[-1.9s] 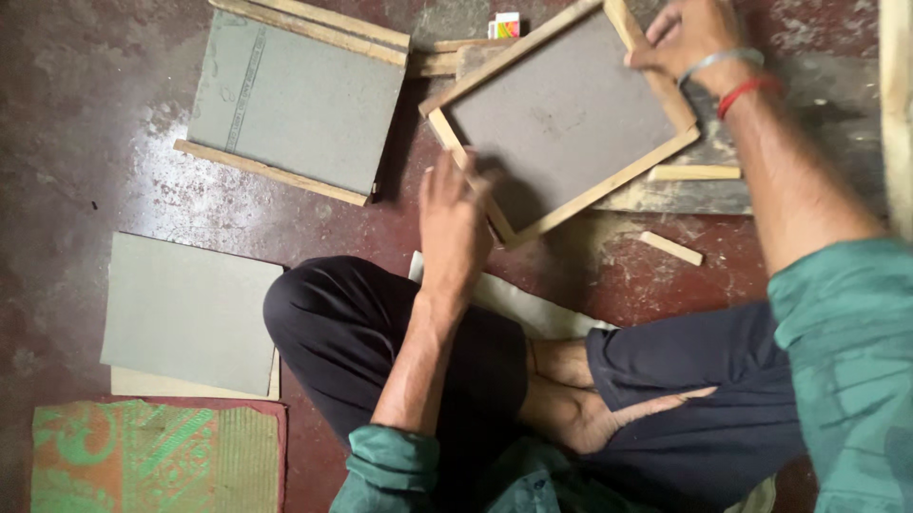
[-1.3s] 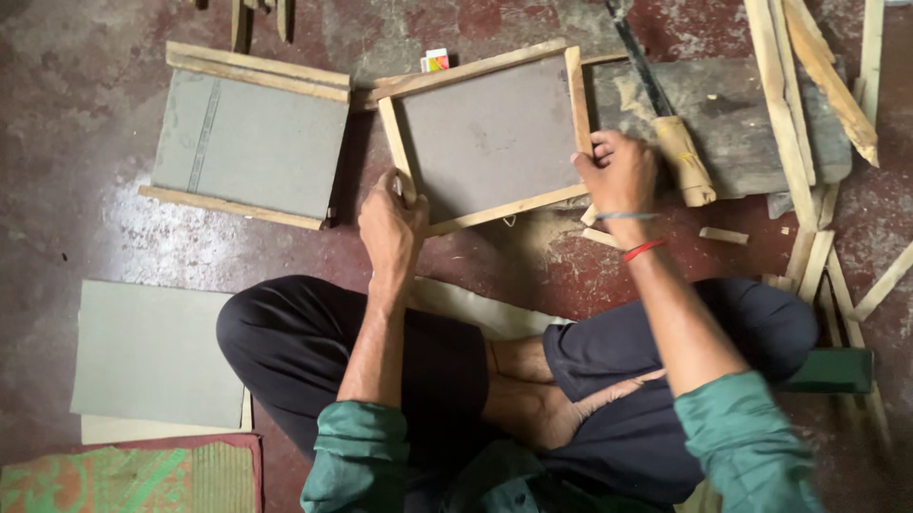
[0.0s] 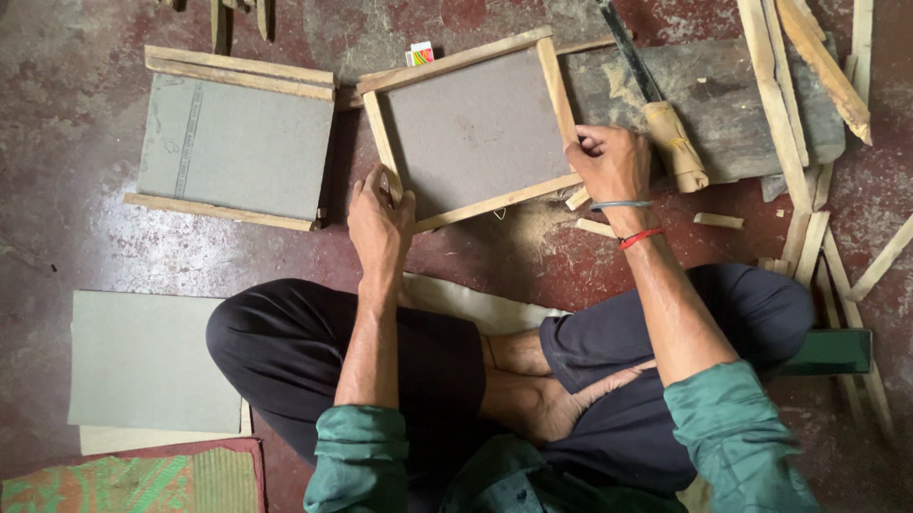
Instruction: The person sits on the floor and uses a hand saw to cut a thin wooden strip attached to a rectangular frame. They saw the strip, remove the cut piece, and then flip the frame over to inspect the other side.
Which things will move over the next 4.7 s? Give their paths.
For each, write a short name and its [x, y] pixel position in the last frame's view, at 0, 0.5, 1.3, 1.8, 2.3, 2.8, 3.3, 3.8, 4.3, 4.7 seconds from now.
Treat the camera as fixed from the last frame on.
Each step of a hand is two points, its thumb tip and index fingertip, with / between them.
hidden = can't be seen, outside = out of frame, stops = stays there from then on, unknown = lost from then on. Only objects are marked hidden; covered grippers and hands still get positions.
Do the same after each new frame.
grey board with four-sided wooden frame: [471, 130] [474, 123] [475, 122] [479, 124] [475, 121] [482, 120] [486, 120] [485, 120] [486, 121] [493, 70]
left hand: [406, 192]/[383, 162] [408, 188]/[384, 158] [406, 192]/[379, 171] [408, 190]/[387, 180] [410, 187]/[391, 179] [408, 187]/[386, 186] [410, 190]/[396, 204] [409, 187]/[392, 196] [405, 192]/[406, 200] [404, 173]/[404, 187]
right hand: [573, 144]/[576, 126] [576, 141]/[580, 124] [582, 145]/[590, 123] [583, 147]/[589, 125] [582, 146]/[589, 126] [584, 147]/[591, 127] [585, 144]/[592, 124] [585, 144]/[592, 125] [594, 146]/[599, 132] [637, 80]/[629, 71]

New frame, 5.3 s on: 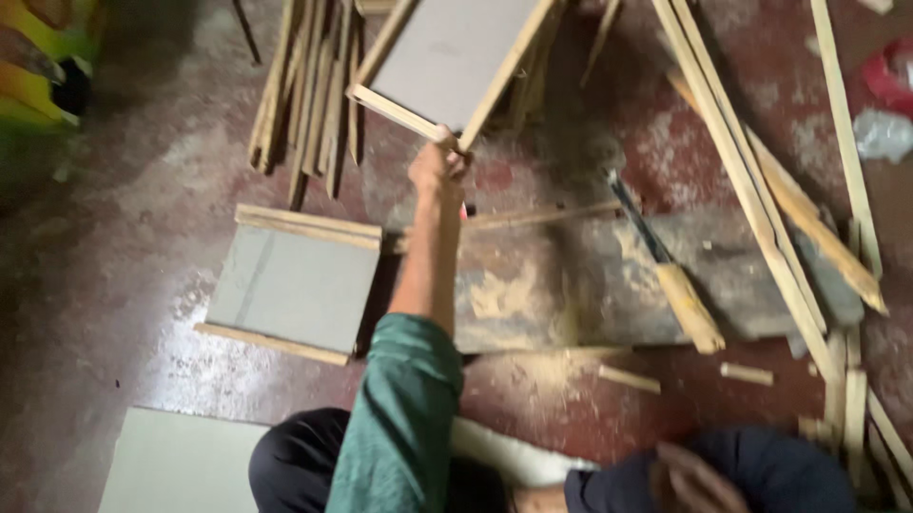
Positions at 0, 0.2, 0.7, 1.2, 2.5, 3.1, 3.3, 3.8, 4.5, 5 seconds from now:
grey board with four-sided wooden frame: [456, 50] [456, 82] [538, 26] stops
grey board with printed line and two wooden edge strips: [292, 289] [292, 289] [292, 289] [352, 379] [605, 331] [656, 362] [655, 338] [635, 317] [608, 288] [590, 273]
hand saw with wooden handle: [663, 261] [663, 261] [663, 261] [688, 338] [716, 261] stops
left hand: [445, 129]/[454, 143] [450, 134]/[453, 149] [390, 247]/[357, 254] [391, 309]/[390, 309] [460, 217]/[468, 188] [524, 295]/[487, 267] [511, 295]/[505, 277] [511, 297]/[499, 276] [497, 288]/[481, 264] [496, 287]/[482, 264]
right hand: [674, 416]/[654, 401] [668, 418]/[651, 405] [749, 321]/[765, 308] [673, 308]/[691, 284] [606, 330]/[601, 309] [599, 292]/[608, 276] [631, 290]/[648, 267] [636, 279]/[647, 256] [828, 266]/[836, 247] [853, 239]/[855, 232]

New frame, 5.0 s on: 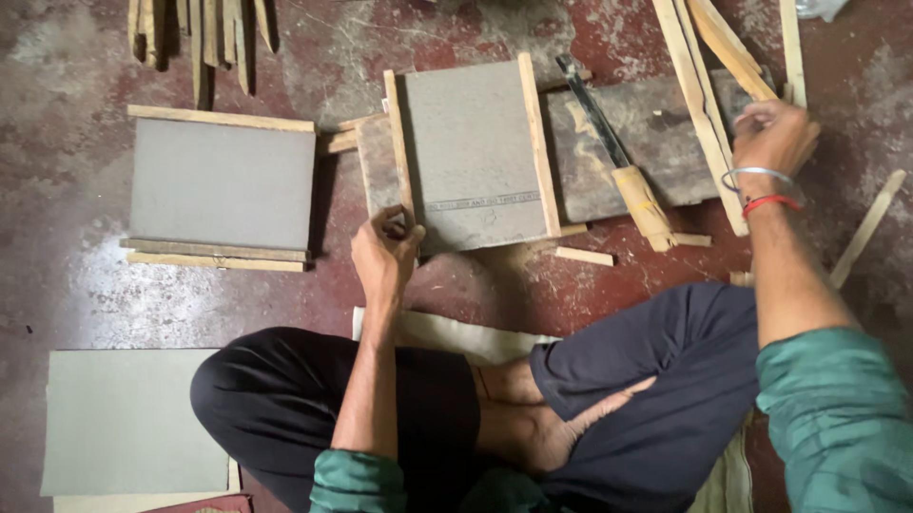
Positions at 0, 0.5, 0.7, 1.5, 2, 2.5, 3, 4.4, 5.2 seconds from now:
grey board with printed line and two wooden edge strips: [469, 157] [482, 154] [482, 149] [478, 168] [469, 178] [468, 174] [468, 166] [467, 155] [461, 152]
long thin wooden strip: hidden hidden hidden [624, 172] [613, 227] [605, 222] [603, 174] [629, 205] [620, 202]
left hand: [421, 229]/[402, 209] [428, 225]/[407, 206] [429, 222]/[409, 204] [422, 238]/[406, 224] [411, 272]/[394, 241] [419, 272]/[407, 236] [423, 262]/[409, 225] [432, 266]/[421, 231] [424, 258]/[425, 240]
right hand: [749, 129]/[750, 122] [738, 80]/[753, 68] [742, 94]/[758, 78] [761, 247]/[759, 236] [744, 252]/[746, 235] [662, 230]/[664, 208] [608, 196]/[607, 181] [561, 222]/[567, 198] [579, 194]/[574, 197]

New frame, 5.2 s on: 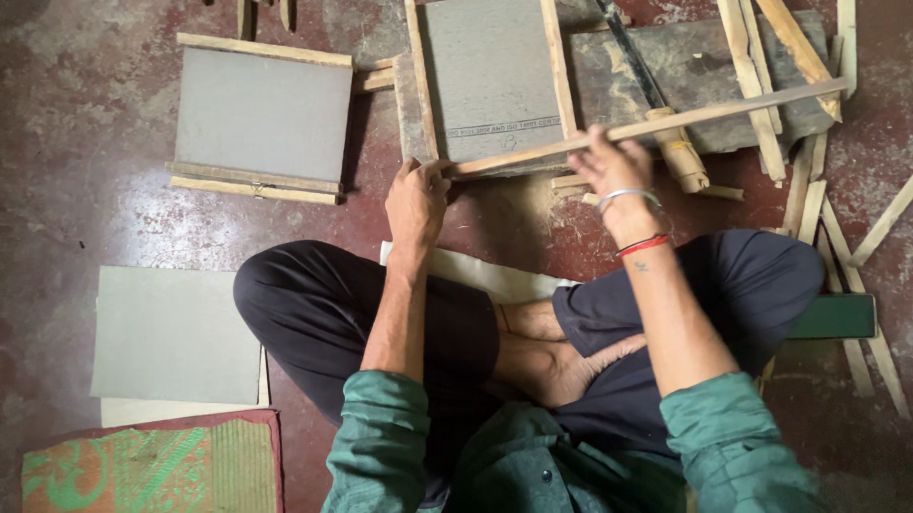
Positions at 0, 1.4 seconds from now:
long thin wooden strip: [646, 127] [622, 139]
left hand: [448, 182]/[450, 164] [448, 178]/[433, 134]
right hand: [606, 121]/[599, 127] [626, 149]/[633, 134]

